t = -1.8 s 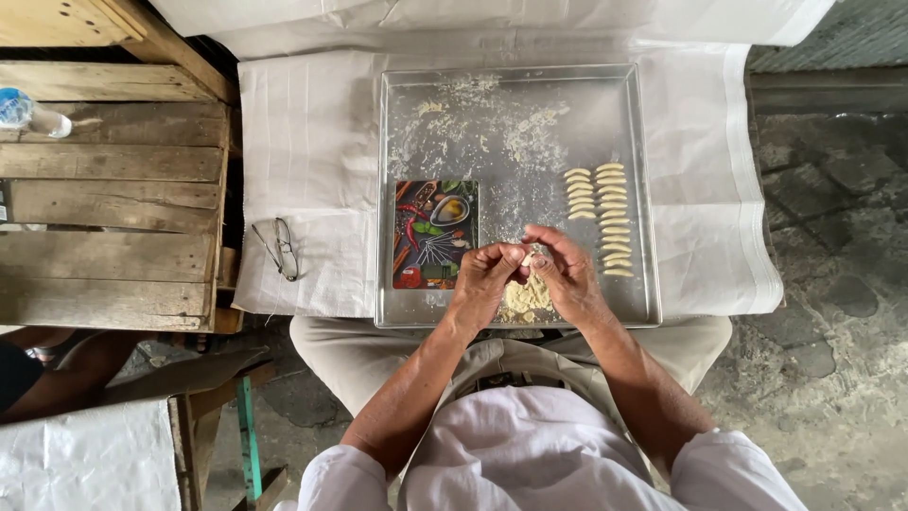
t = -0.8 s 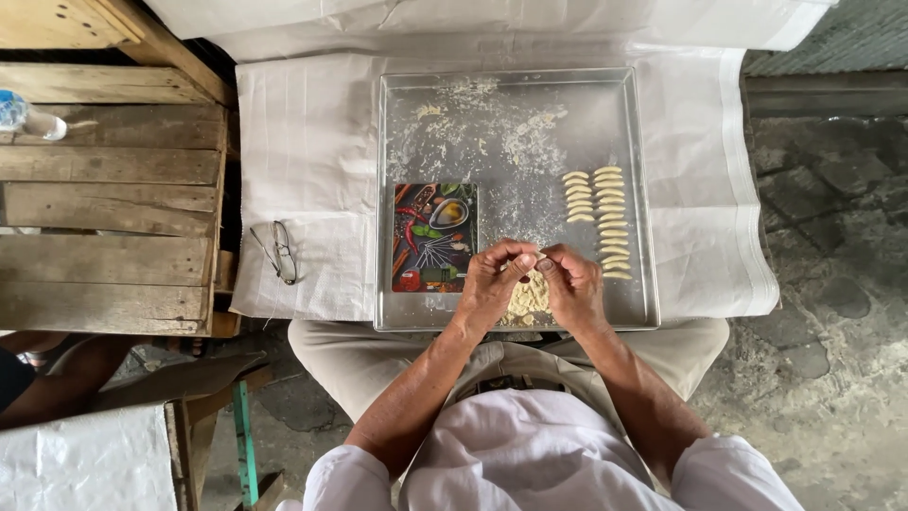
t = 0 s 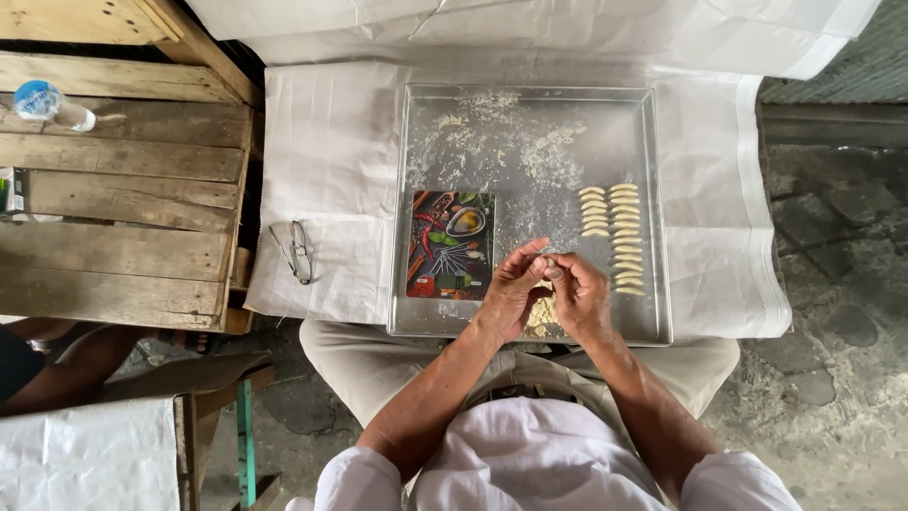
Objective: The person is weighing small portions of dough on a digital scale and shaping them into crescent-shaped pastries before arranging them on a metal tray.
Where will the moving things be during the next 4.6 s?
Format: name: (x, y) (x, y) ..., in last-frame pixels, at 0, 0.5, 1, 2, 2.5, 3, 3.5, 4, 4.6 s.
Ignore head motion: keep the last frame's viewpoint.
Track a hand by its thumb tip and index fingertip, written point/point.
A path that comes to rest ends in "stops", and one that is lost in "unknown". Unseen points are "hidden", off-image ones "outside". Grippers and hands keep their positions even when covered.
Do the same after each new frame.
small dough piece (crescent pastry): (548, 261) (551, 273) (560, 273) (534, 283) (531, 284) (548, 297) (549, 289) (529, 308) (542, 288)
left hand: (548, 260)/(549, 242) (550, 267)/(557, 266) (552, 280)/(564, 263) (524, 270)/(534, 304) (523, 276)/(536, 285) (543, 281)/(544, 312) (542, 287)/(551, 283) (528, 292)/(526, 306) (534, 280)/(538, 291)
right hand: (554, 267)/(546, 264) (557, 266)/(552, 282) (550, 274)/(542, 290) (536, 283)/(536, 285) (533, 289)/(530, 280) (539, 304)/(543, 281) (546, 291)/(551, 288) (526, 314)/(528, 297) (535, 292)/(547, 287)

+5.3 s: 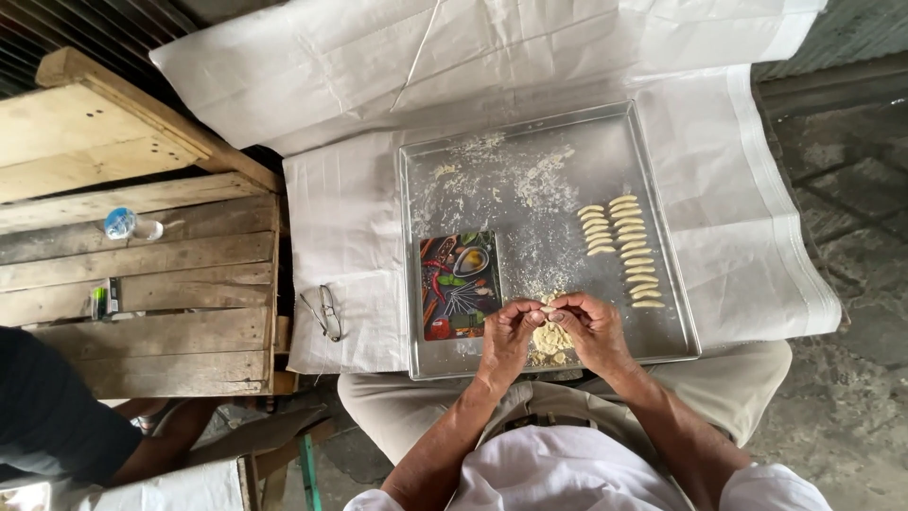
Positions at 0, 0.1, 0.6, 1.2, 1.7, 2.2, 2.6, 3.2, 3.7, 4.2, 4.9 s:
left hand: (543, 308)/(547, 311) (544, 309)/(547, 313) (552, 311)/(558, 298) (543, 314)/(537, 298) (526, 304)/(533, 298) (541, 303)/(541, 296) (535, 311)/(544, 328) (543, 307)/(546, 289) (531, 310)/(533, 309) (531, 300)/(537, 300) (547, 315)/(545, 306)
right hand: (553, 308)/(551, 301) (555, 306)/(549, 303) (553, 308)/(544, 314) (540, 303)/(538, 311) (537, 304)/(539, 303) (556, 305)/(552, 301) (546, 313)/(537, 309) (550, 296)/(546, 303) (536, 310)/(530, 318) (541, 304)/(541, 316) (543, 305)/(540, 300)

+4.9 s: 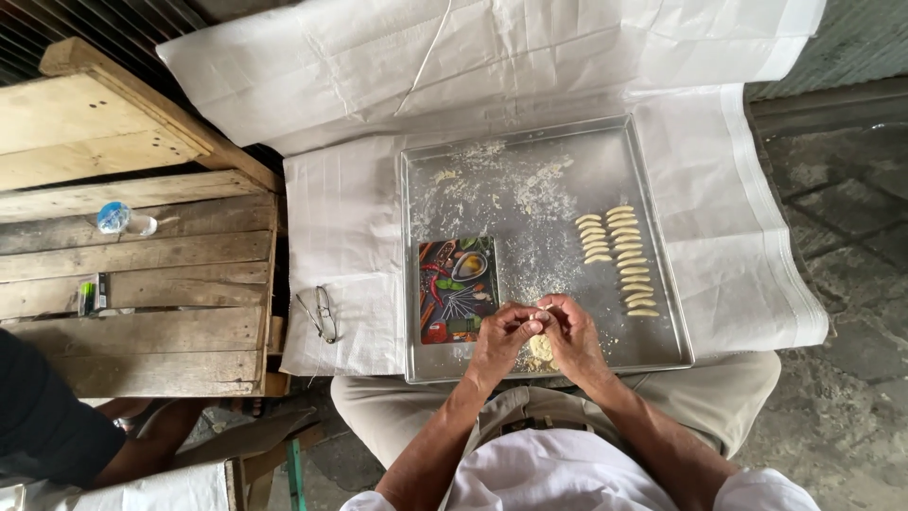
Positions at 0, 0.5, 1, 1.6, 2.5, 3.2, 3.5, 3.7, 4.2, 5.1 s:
small dough piece (crescent pastry): (542, 312) (533, 322) (530, 322) (532, 317) (534, 329) (519, 323) (522, 328) (526, 314) (534, 284) (534, 294)
left hand: (547, 322)/(546, 313) (536, 313)/(541, 330) (529, 325)/(540, 316) (534, 321)/(528, 312) (526, 330)/(533, 318) (521, 329)/(516, 318) (529, 335)/(529, 312) (527, 319)/(531, 306) (527, 276)/(532, 299) (522, 281)/(536, 293)
right hand: (543, 312)/(539, 307) (532, 325)/(527, 307) (534, 316)/(530, 307) (528, 319)/(531, 310) (535, 331)/(536, 325) (522, 329)/(516, 318) (531, 326)/(519, 330) (528, 313)/(523, 310) (544, 287)/(537, 270) (545, 280)/(538, 274)

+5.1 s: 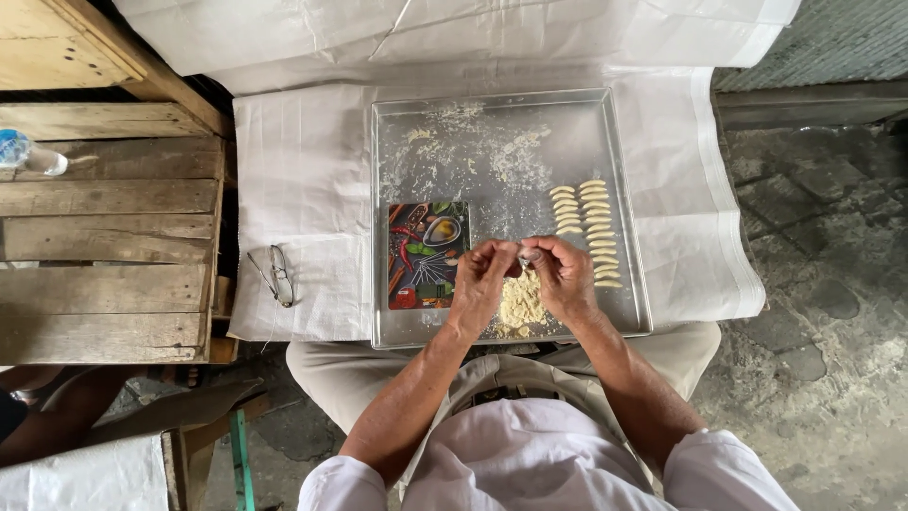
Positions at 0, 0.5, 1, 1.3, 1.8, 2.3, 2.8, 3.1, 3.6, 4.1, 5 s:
small dough piece (crescent pastry): (522, 260) (512, 256) (509, 257) hidden hidden hidden hidden hidden (475, 240) (508, 234) (577, 242)
left hand: (514, 245)/(526, 258) (503, 249)/(513, 252) (498, 245)/(510, 240) (513, 280)/(543, 252) (464, 180)/(514, 146) (424, 202)/(480, 150) (450, 209)/(500, 172) (442, 203)/(492, 165) (423, 206)/(469, 165) (493, 223)/(504, 207) (463, 270)/(468, 261)
right hand: (531, 246)/(525, 240) (520, 255)/(516, 257) (522, 257)/(515, 253) (525, 241)/(525, 201) (477, 178)/(498, 108) (460, 171)/(469, 100) (462, 250)/(443, 169) (473, 203)/(461, 131) (486, 248)/(490, 239) (521, 237)/(519, 235) (587, 243)/(588, 239)

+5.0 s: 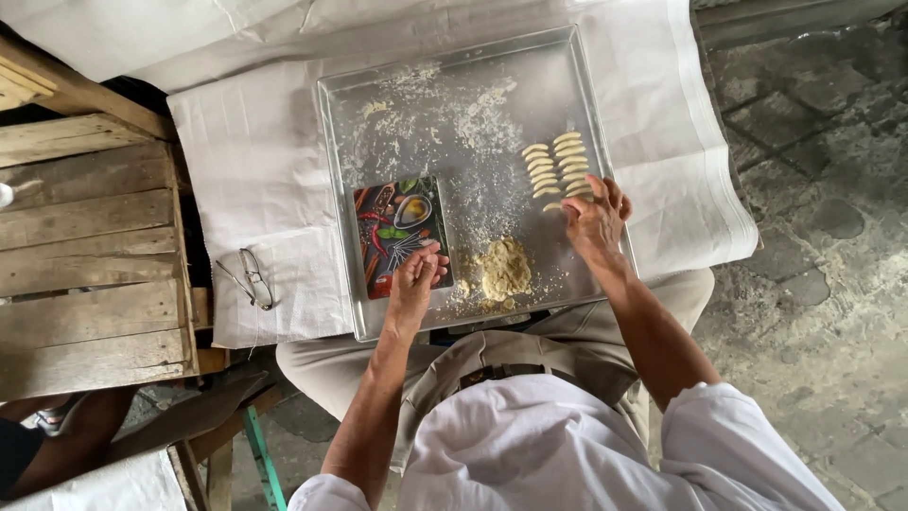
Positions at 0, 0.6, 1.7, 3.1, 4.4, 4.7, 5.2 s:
left hand: (433, 256)/(440, 244) (435, 261)/(442, 251) (453, 264)/(457, 255) (499, 260)/(502, 262) (498, 272)/(502, 248) (498, 272)/(500, 251) (519, 264)/(527, 235)
right hand: (565, 206)/(566, 201) (557, 203)/(562, 197) (561, 200)/(564, 196) (505, 263)/(502, 260) (514, 263)/(521, 255) (510, 255)/(512, 248) (533, 257)/(531, 246)

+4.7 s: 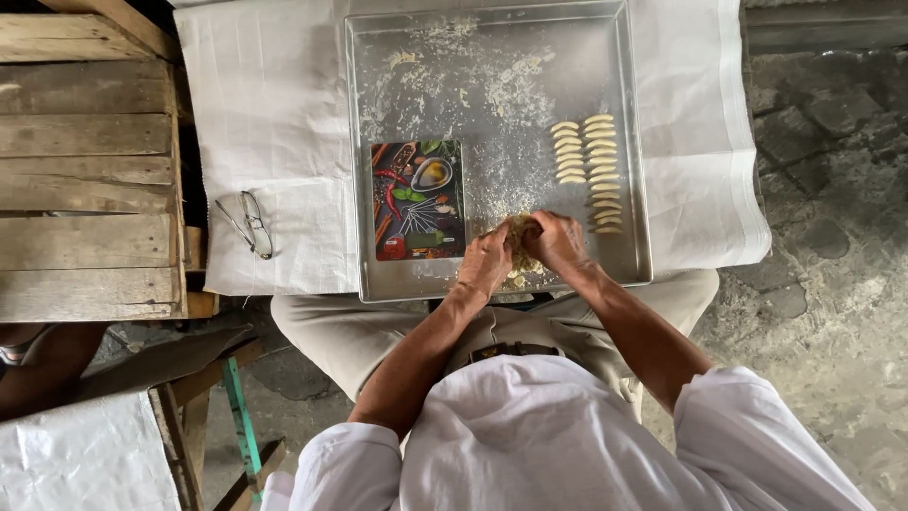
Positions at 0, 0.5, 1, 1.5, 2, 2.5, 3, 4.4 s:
small dough lump: hidden hidden (556, 235) (538, 240) (551, 229) (511, 224) (423, 205) (414, 200)
left hand: (508, 248)/(512, 226) (533, 241)/(545, 213) (549, 254)/(545, 222) (529, 247)/(526, 240) (532, 263)/(524, 231) (512, 230)/(518, 221) (426, 206)/(428, 202) (412, 212)/(389, 189)
right hand: (522, 232)/(525, 225) (546, 236)/(545, 226) (553, 238)/(555, 225) (525, 248)/(520, 232) (553, 227)/(556, 217) (523, 239)/(511, 215) (501, 243)/(497, 213) (525, 254)/(518, 248)

